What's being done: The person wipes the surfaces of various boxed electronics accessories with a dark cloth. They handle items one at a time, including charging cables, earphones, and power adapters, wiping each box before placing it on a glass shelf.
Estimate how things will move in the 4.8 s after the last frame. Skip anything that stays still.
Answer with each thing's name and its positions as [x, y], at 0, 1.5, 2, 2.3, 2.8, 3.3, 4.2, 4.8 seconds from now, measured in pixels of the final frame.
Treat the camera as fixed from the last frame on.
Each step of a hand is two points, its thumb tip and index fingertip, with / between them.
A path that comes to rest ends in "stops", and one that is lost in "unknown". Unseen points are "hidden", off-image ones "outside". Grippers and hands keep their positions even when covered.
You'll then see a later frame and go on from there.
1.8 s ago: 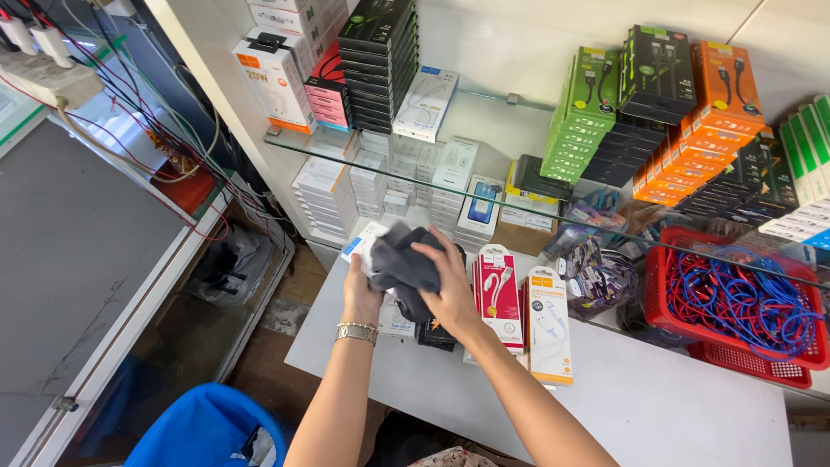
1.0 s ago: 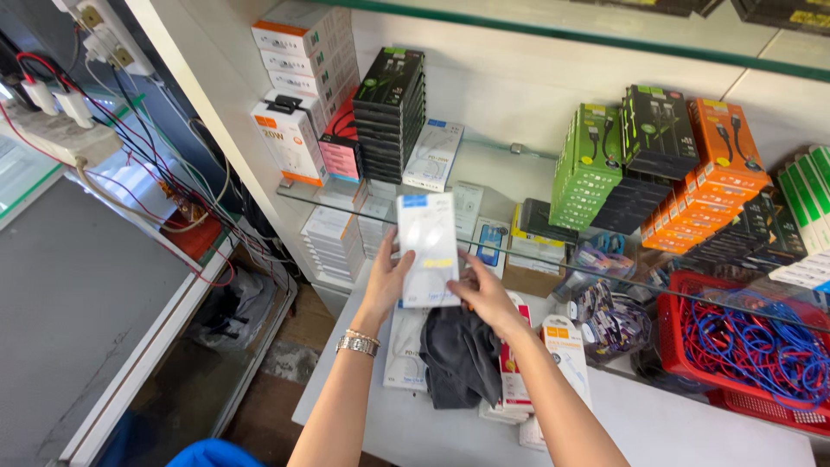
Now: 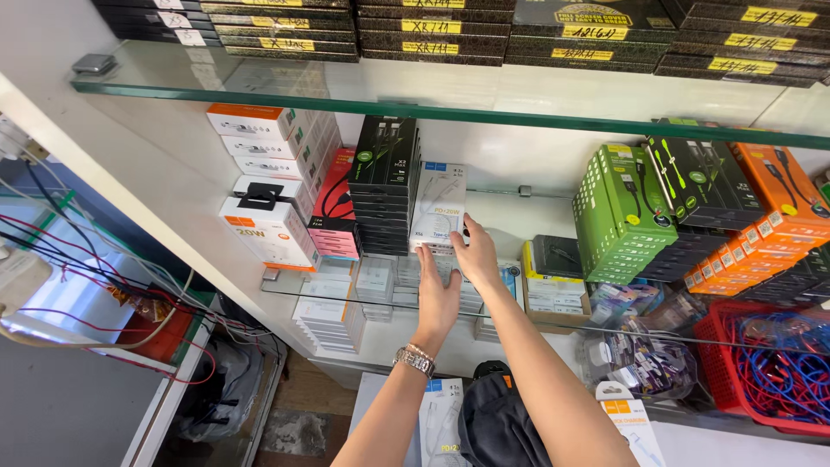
dark gray cloth: [499, 422] [483, 419] [460, 388] [456, 371] [485, 349] [500, 381] [499, 444] [499, 425]
white and blue cable box: [441, 423] [437, 405] [425, 398] [452, 407] [485, 415] [446, 399] [461, 406] [472, 248]
left hand: [454, 272]/[421, 244] [437, 409]/[415, 407] [433, 395]/[429, 387] [447, 393]/[451, 369] [498, 421]/[482, 391] [420, 397]/[416, 377] [439, 399]/[410, 376] [442, 280]/[426, 258]
right hand: [454, 232]/[467, 212] outside/[477, 419] [497, 441]/[489, 395] [484, 448]/[482, 397] [506, 372]/[513, 338] [511, 412]/[515, 372] [508, 404]/[501, 392] [483, 273]/[484, 255]

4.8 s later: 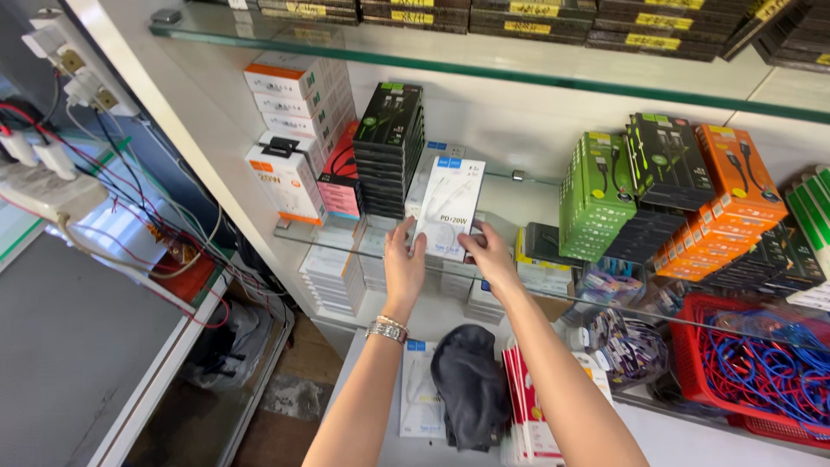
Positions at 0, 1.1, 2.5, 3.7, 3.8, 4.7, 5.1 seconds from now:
dark gray cloth: [469, 385] [469, 385] [450, 370] [481, 289] [490, 289] [454, 328] [466, 353]
white and blue cable box: [449, 208] [435, 179] [434, 169] stops
white and blue cable box: [419, 389] [419, 389] [416, 366] [439, 338] [441, 339] [400, 330] [406, 335]
left hand: [423, 235]/[412, 217] [436, 233]/[424, 193] [419, 373]/[404, 373] [447, 354]/[442, 326] [449, 355]/[444, 328] [392, 338]/[394, 326] [383, 335]/[396, 320]
right hand: [461, 236]/[465, 224] [457, 197]/[467, 184] [456, 412]/[445, 363] [485, 304]/[502, 284] [485, 307]/[504, 286] [460, 370]/[489, 322] [475, 386]/[486, 343]

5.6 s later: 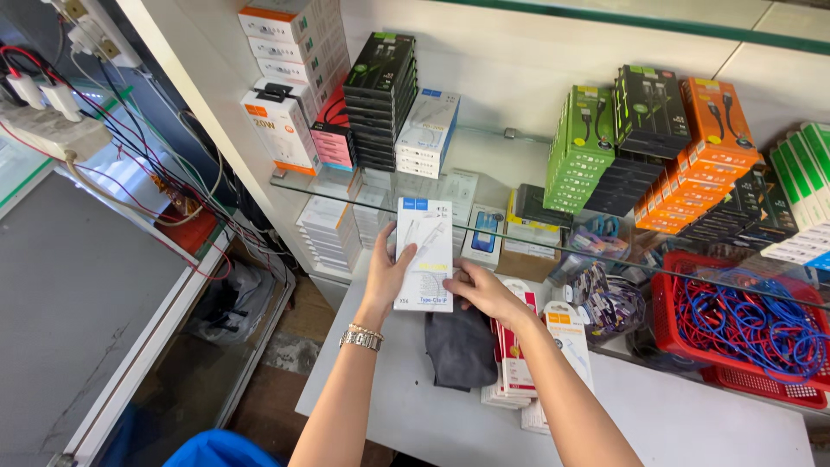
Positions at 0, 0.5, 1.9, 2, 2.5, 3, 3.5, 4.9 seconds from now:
dark gray cloth: [460, 348] [460, 348] [460, 348] [460, 348] [460, 348] [444, 332] [491, 287] [512, 264]
white and blue cable box: [424, 253] [440, 145] [429, 115] stops
black and orange cable box: hidden hidden hidden hidden hidden hidden [469, 327] [518, 326]
left hand: [414, 246]/[396, 221] [404, 177]/[400, 163] [429, 177]/[419, 131] [429, 180]/[419, 133] [433, 207]/[435, 190] [432, 280]/[424, 286] [461, 315]/[432, 308] [493, 310]/[492, 304]
right hand: [446, 284]/[444, 271] [450, 169]/[458, 154] [434, 148]/[447, 122] [434, 147]/[445, 121] [445, 205]/[449, 186] [444, 354]/[437, 285] [493, 281]/[514, 249] [516, 255]/[528, 240]

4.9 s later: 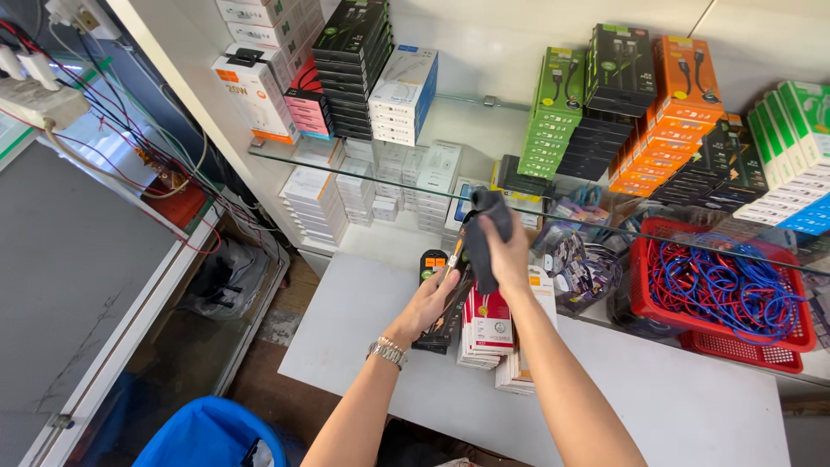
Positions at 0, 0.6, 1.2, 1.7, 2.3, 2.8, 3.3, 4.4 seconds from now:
dark gray cloth: [485, 233] [517, 235] [440, 267] [432, 291] [440, 307] [440, 307] [440, 307] [450, 260]
black and orange cable box: [454, 270] [481, 261] [393, 230] [380, 253] [430, 190] [445, 134] [442, 135] [441, 122]
left hand: [459, 274]/[462, 269] [478, 282]/[474, 256] [376, 227]/[401, 219] [368, 242]/[376, 238] [415, 197]/[395, 172] [429, 191]/[426, 158] [426, 178]/[421, 146] [436, 292]/[410, 284]
right hand: [482, 220]/[495, 207] [519, 224]/[518, 214] [435, 283]/[449, 252] [426, 327]/[433, 290] [437, 226]/[445, 197] [441, 165]/[456, 147] [434, 162]/[450, 138] [455, 250]/[473, 224]

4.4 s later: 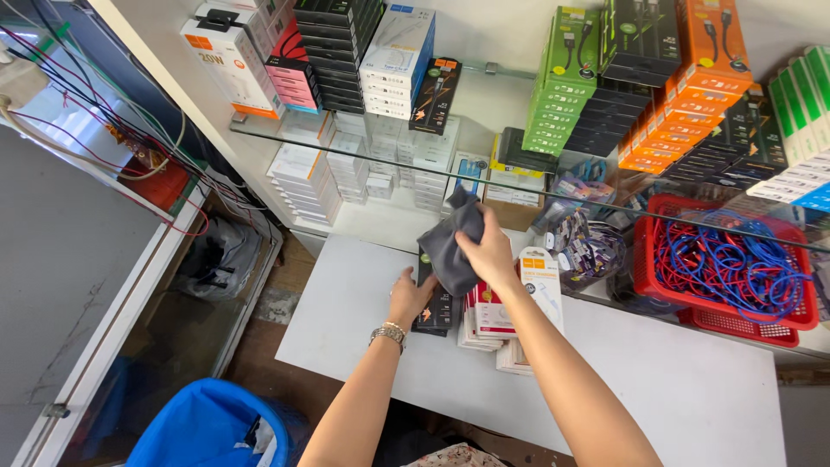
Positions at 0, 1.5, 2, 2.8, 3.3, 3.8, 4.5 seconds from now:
dark gray cloth: [451, 244] [455, 206] [417, 229] [442, 307] stops
black and orange cable box: [433, 301] [418, 237] [361, 232] [387, 231] [427, 149] [422, 99] [431, 73]
left hand: [436, 275]/[408, 266] [429, 257]/[423, 237] [358, 227]/[356, 219] [383, 226]/[362, 209] [412, 176]/[402, 155] [418, 152]/[408, 118] [415, 123]/[410, 108]
right hand: [457, 234]/[475, 205] [450, 203]/[461, 182] [405, 253]/[424, 208] [438, 242]/[428, 243] [447, 178]/[447, 165] [428, 157]/[440, 124] [439, 126]/[456, 94]

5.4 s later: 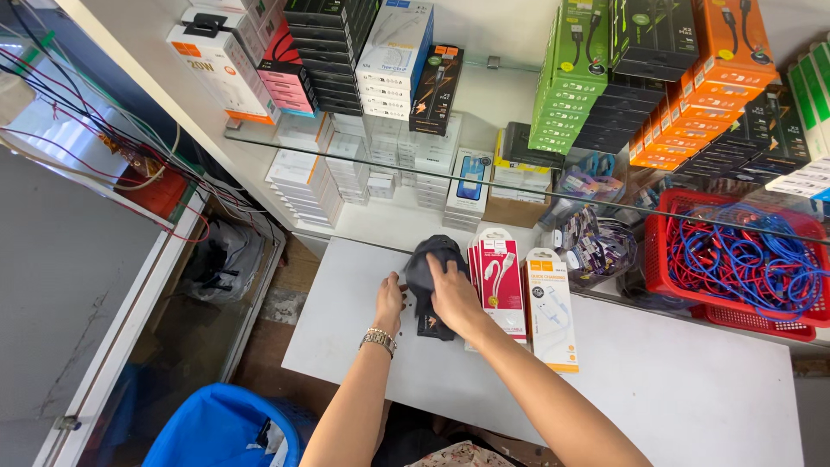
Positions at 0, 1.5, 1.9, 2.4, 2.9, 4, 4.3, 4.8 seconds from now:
dark gray cloth: [431, 272] [446, 250] [456, 235] [435, 289] [435, 321] [429, 302] stops
black and orange cable box: [433, 318] [433, 286] [425, 273] [362, 262] [371, 263] [426, 96] [427, 85] [428, 88]
left hand: [394, 276]/[401, 279] [442, 285]/[440, 270] [436, 282]/[436, 270] [333, 247]/[338, 242] [359, 239]/[356, 237] [412, 147]/[405, 122] [411, 127]/[404, 116] [409, 145]/[406, 138]
right hand: [439, 295]/[433, 255] [444, 235]/[465, 207] [451, 234]/[468, 209] [430, 284]/[443, 255] [431, 273]/[434, 273] [437, 150]/[448, 118] [436, 131]/[448, 104] [440, 144]/[457, 119]

